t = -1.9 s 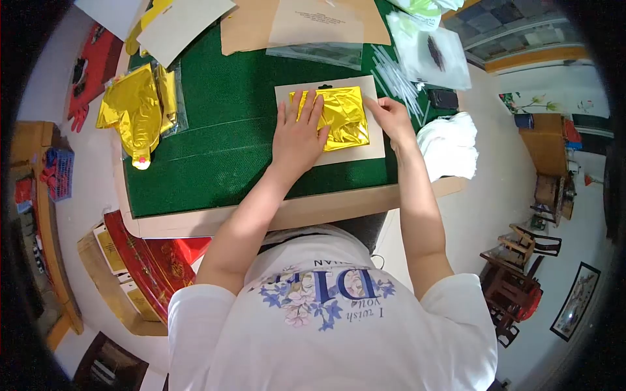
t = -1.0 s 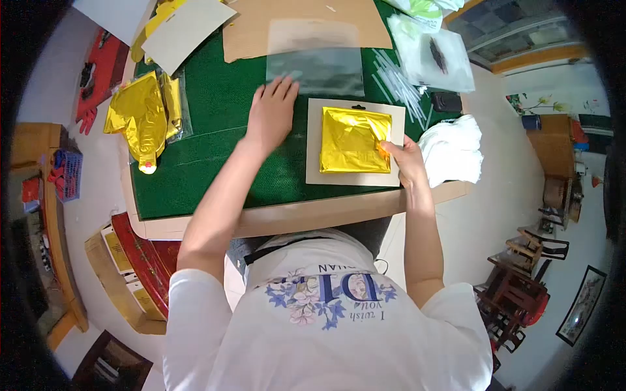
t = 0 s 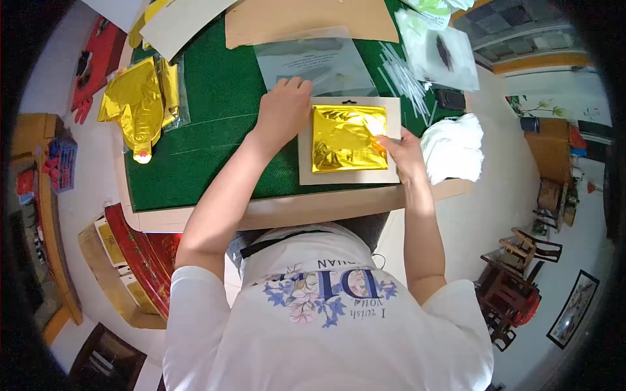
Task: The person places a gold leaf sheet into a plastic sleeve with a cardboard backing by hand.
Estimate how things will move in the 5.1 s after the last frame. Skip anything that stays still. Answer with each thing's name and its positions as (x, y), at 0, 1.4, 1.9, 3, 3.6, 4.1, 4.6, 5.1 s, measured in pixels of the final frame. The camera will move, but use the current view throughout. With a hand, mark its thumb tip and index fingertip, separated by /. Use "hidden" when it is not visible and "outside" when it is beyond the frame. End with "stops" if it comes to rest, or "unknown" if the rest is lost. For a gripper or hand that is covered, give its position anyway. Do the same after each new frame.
folded gold foil sheet: (349, 138) (332, 141) (327, 138) (325, 142) (325, 142) (322, 153) (318, 138) (318, 131)
cardboard backing card: (349, 141) (332, 141) (327, 140) (322, 148) (322, 148) (321, 150) (316, 137) (315, 134)
clear plastic sleeve: (313, 66) (319, 74) (316, 73) (316, 78) (321, 99) (320, 137) (315, 130) (315, 129)
left hand: (304, 100)/(303, 95) (328, 105)/(326, 100) (283, 119)/(288, 106) (267, 100)/(263, 91) (267, 131)/(271, 132) (270, 167)/(273, 166) (284, 187)/(266, 142) (283, 183)/(261, 139)
right hand: (377, 137)/(379, 125) (356, 133)/(362, 120) (337, 173)/(326, 144) (369, 98)/(368, 98) (371, 131)/(371, 132) (372, 162)/(372, 162) (352, 175)/(376, 130) (359, 162)/(381, 131)

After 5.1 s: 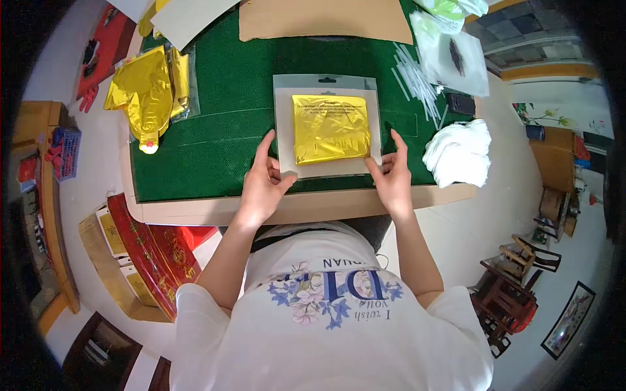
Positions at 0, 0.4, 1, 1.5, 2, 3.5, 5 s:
folded gold foil sheet: (332, 129) (332, 124) (328, 120) (328, 116) (326, 110) stops
cardboard backing card: (328, 132) (329, 127) (326, 122) (326, 119) (323, 110) stops
clear plastic sleeve: (328, 127) (328, 127) (326, 124) (326, 121) (331, 118) (325, 116) (320, 113)
left hand: (292, 179)/(272, 134) (292, 170)/(269, 136) (296, 171)/(287, 142) (339, 161)/(341, 154) (330, 172)/(336, 158) (339, 181)/(350, 163) (374, 161)/(373, 154)
right hand: (369, 162)/(393, 132) (372, 159)/(387, 139) (374, 170)/(376, 155) (344, 195)/(339, 178) (376, 170)/(372, 161) (382, 168)/(387, 175) (377, 143)/(374, 156)

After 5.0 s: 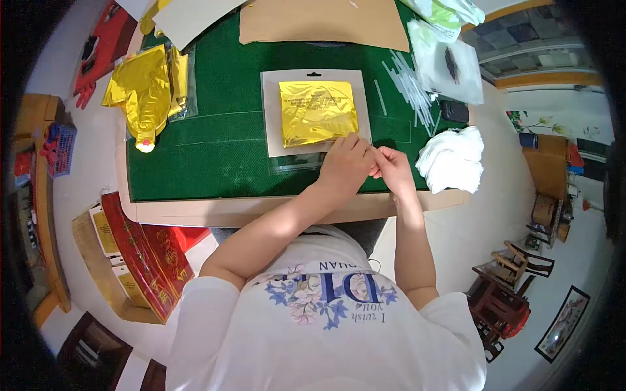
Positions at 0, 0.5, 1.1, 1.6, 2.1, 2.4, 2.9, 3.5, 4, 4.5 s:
left hand: (367, 166)/(367, 159) (363, 164)/(362, 159) (366, 162)/(365, 157) (343, 159)/(342, 154) (63, 161)/(67, 155) (109, 135)/(108, 135) (83, 135)/(86, 129) (294, 177)/(304, 145) (294, 159)/(299, 147) (293, 157)/(294, 149)
right hand: (371, 148)/(367, 161) (370, 151)/(366, 162) (372, 150)/(366, 161) (370, 148)/(366, 161) (368, 148)/(364, 160) (369, 148)/(365, 161) (368, 148)/(365, 161) (375, 148)/(371, 159) (376, 152)/(372, 161) (377, 160)/(368, 136)

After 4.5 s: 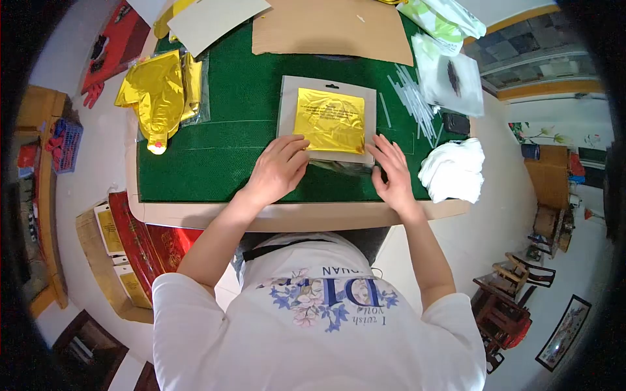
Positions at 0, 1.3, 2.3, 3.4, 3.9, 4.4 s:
left hand: (303, 165)/(304, 158) (290, 163)/(290, 156) (288, 155)/(286, 153) (277, 148)/(274, 142) (268, 144)/(269, 137) (278, 138)/(270, 124)
right hand: (382, 170)/(373, 147) (370, 166)/(374, 152) (370, 150)/(375, 151) (377, 146)/(378, 139) (387, 146)/(384, 140) (361, 170)/(355, 148)

